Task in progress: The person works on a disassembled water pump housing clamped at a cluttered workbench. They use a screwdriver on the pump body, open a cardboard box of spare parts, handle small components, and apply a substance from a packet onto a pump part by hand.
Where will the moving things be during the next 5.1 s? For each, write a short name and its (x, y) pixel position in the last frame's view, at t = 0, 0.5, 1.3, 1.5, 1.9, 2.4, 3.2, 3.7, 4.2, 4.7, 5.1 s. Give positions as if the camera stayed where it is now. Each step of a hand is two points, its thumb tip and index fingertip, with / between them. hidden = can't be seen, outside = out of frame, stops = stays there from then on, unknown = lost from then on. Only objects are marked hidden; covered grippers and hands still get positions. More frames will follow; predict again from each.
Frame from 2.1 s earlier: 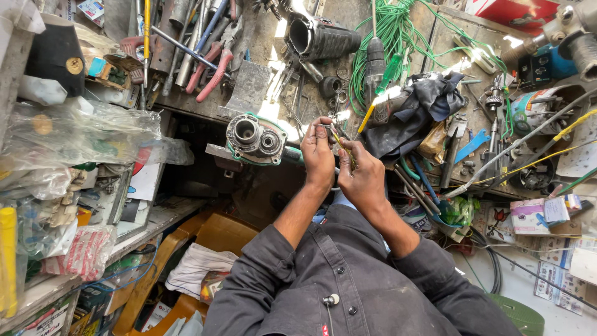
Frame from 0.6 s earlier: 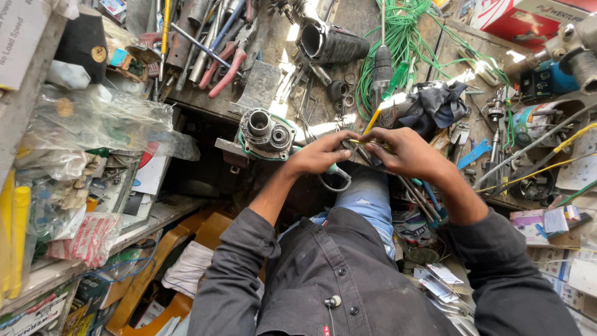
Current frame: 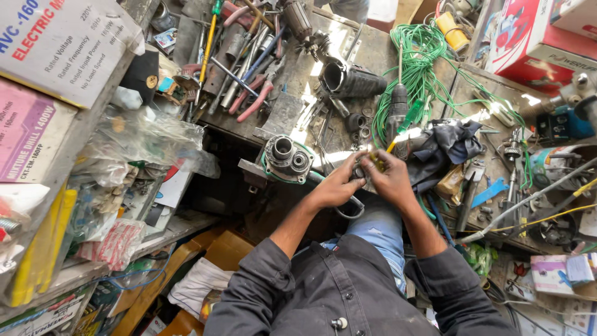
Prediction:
small yellow-handled screwdriver: (377, 161) (378, 144) (421, 161) (416, 166) (406, 167) stops
small round metal pump part: (359, 168) (346, 160) (345, 154) hidden hidden hidden hidden hidden hidden hidden hidden
dark cloth rag: (440, 149) (440, 149) (440, 149) (440, 149) (440, 149) (438, 150) (429, 152) (431, 153) (455, 152) (435, 151) (443, 159)
left hand: (363, 180)/(364, 155) (348, 160)/(352, 159) (347, 156)/(350, 145) (345, 160)/(340, 150) (339, 161)/(338, 147) (416, 192)/(408, 164) (423, 156)/(429, 161) (420, 151)/(435, 162) (354, 140)/(396, 143) (345, 141)/(387, 143) (349, 142)/(392, 142)
right hand: (365, 161)/(367, 159) (374, 150)/(383, 144) (417, 170)/(423, 152) (408, 171)/(419, 162) (411, 171)/(420, 164) (456, 152)/(461, 155) (428, 172)/(436, 165) (428, 167)/(431, 155) (490, 147)/(500, 142) (415, 182)/(423, 168) (475, 151)/(476, 149)

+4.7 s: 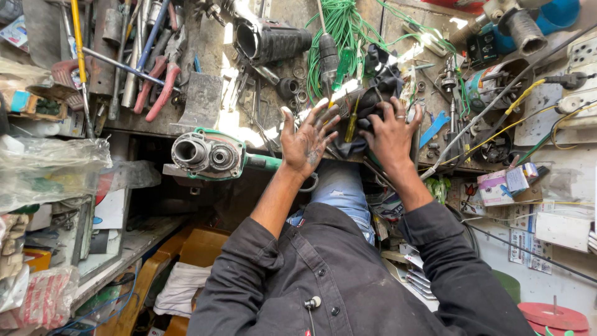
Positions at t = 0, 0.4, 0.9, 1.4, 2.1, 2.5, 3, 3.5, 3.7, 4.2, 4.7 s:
dark cloth rag: (376, 98) (385, 105) (363, 113) (378, 103) (376, 99) (390, 82) (389, 84) stops
yellow cardboard spare parts box: hidden hidden hidden hidden hidden hidden hidden hidden hidden outside (309, 189)
left hand: (282, 109)/(328, 100) (287, 110)/(332, 99) (325, 100)/(356, 86) (394, 120)/(403, 113) (358, 93)/(397, 106) (377, 128)/(390, 108) (137, 301)/(135, 301) (51, 334)/outside outside outside (293, 228)/(257, 198)
right hand: (365, 133)/(369, 117) (413, 90)/(413, 88) (370, 122)/(365, 111) (417, 106)/(415, 86) (390, 109)/(394, 97) (404, 73)/(409, 66) unknown

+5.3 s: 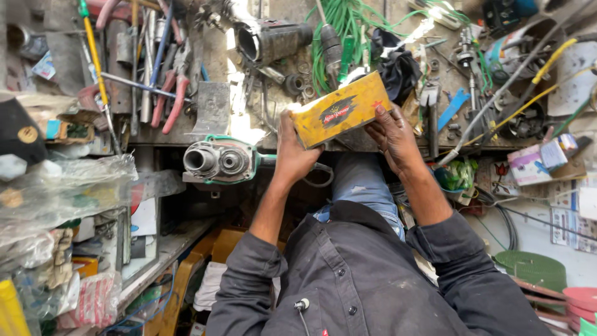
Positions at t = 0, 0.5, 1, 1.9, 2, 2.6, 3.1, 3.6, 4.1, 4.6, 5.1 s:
yellow cardboard spare parts box: (341, 110) (348, 107) (333, 96) (323, 92) (319, 96) (328, 119) (325, 116) stops
left hand: (323, 144)/(296, 108) (334, 142)/(306, 96) (299, 147)/(279, 100) (282, 93)/(277, 93) (283, 97)/(265, 94) (291, 121)/(284, 117) (303, 144)/(299, 134) (315, 158)/(308, 145) (314, 162)/(307, 147) stops
right hand: (382, 108)/(377, 103) (387, 102)/(401, 94) (382, 81)/(387, 72) (360, 83)/(370, 74) (355, 92)/(365, 90) (341, 143)/(343, 127) (344, 143)/(344, 135) stops

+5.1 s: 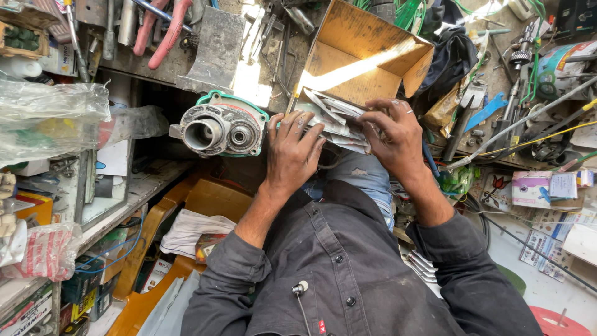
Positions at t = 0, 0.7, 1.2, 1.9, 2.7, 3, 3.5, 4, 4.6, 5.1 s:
small white printed plastic packet: hidden hidden (334, 107) (344, 111) (350, 127) (339, 161) (310, 166) (306, 170) (311, 170) (319, 160)
small white printed plastic packet: hidden hidden hidden hidden hidden hidden hidden (326, 98) (330, 100) (341, 112)
left hand: (322, 141)/(321, 124) (322, 142)/(322, 126) (316, 146)/(316, 130) (324, 141)/(321, 127) (332, 140)/(325, 122) (319, 167)/(315, 153) (291, 175)/(294, 168) (287, 180)/(287, 174) (293, 179)/(292, 173) (298, 168)/(300, 160)
right hand: (364, 125)/(362, 119) (345, 117)/(348, 114) (345, 130)/(341, 123) (372, 105)/(375, 105) (374, 125)/(377, 117) (352, 169)/(350, 157) (332, 140)/(329, 133) (336, 121)/(329, 105) (334, 131)/(335, 115) (357, 115)/(359, 111)

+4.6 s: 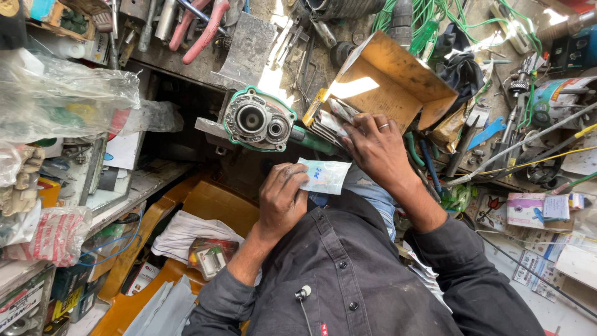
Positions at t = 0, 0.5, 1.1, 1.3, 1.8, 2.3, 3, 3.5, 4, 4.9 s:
small white printed plastic packet: (323, 175) (332, 166) (338, 143) (343, 141) hidden hidden hidden hidden hidden hidden
small white printed plastic packet: (343, 111) (354, 123) (357, 119) (357, 119) (376, 115) (363, 137) (333, 121) (328, 123) (324, 123) (339, 138)
left hand: (304, 183)/(305, 177) (310, 172)/(313, 165) (327, 142)/(333, 134) (327, 141)/(334, 133) (327, 138)/(337, 123) (350, 136)/(351, 121) (339, 132)/(330, 115) (336, 131)/(333, 123) (329, 132)/(326, 124) (340, 147)/(339, 133)
right hand: (345, 140)/(347, 125) (368, 126)/(371, 123) (374, 117)/(376, 114) (373, 117)/(377, 115) (393, 118)/(393, 119) (381, 130)/(374, 130) (356, 142)/(363, 114) (338, 141)/(351, 113) (336, 146)/(335, 127) (371, 146)/(363, 148)

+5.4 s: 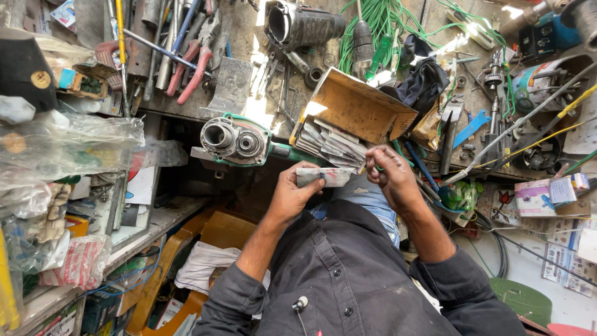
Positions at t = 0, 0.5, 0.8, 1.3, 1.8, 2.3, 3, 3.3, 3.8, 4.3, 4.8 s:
small white printed plastic packet: (324, 176) (355, 146) (351, 141) (374, 136) (369, 149) (352, 140) (348, 151) (345, 149) hidden hidden hidden
left hand: (325, 181)/(323, 176) (330, 160)/(323, 137) (326, 151)/(326, 123) (323, 152)/(322, 138) (322, 161)/(325, 148) (323, 156)/(333, 134) (321, 145)/(328, 127) (325, 147)/(329, 128) (332, 151)/(331, 134) (330, 163)/(315, 122) (306, 121)/(302, 113)
right hand: (374, 154)/(366, 154) (364, 156)/(367, 148) (368, 154)/(366, 140) (377, 144)/(383, 142) (373, 156)/(380, 155) (369, 159)/(375, 156) (362, 165)/(359, 156) (352, 161)/(354, 146) (348, 156)/(353, 150) (416, 134)/(419, 128) (406, 113)/(403, 118)

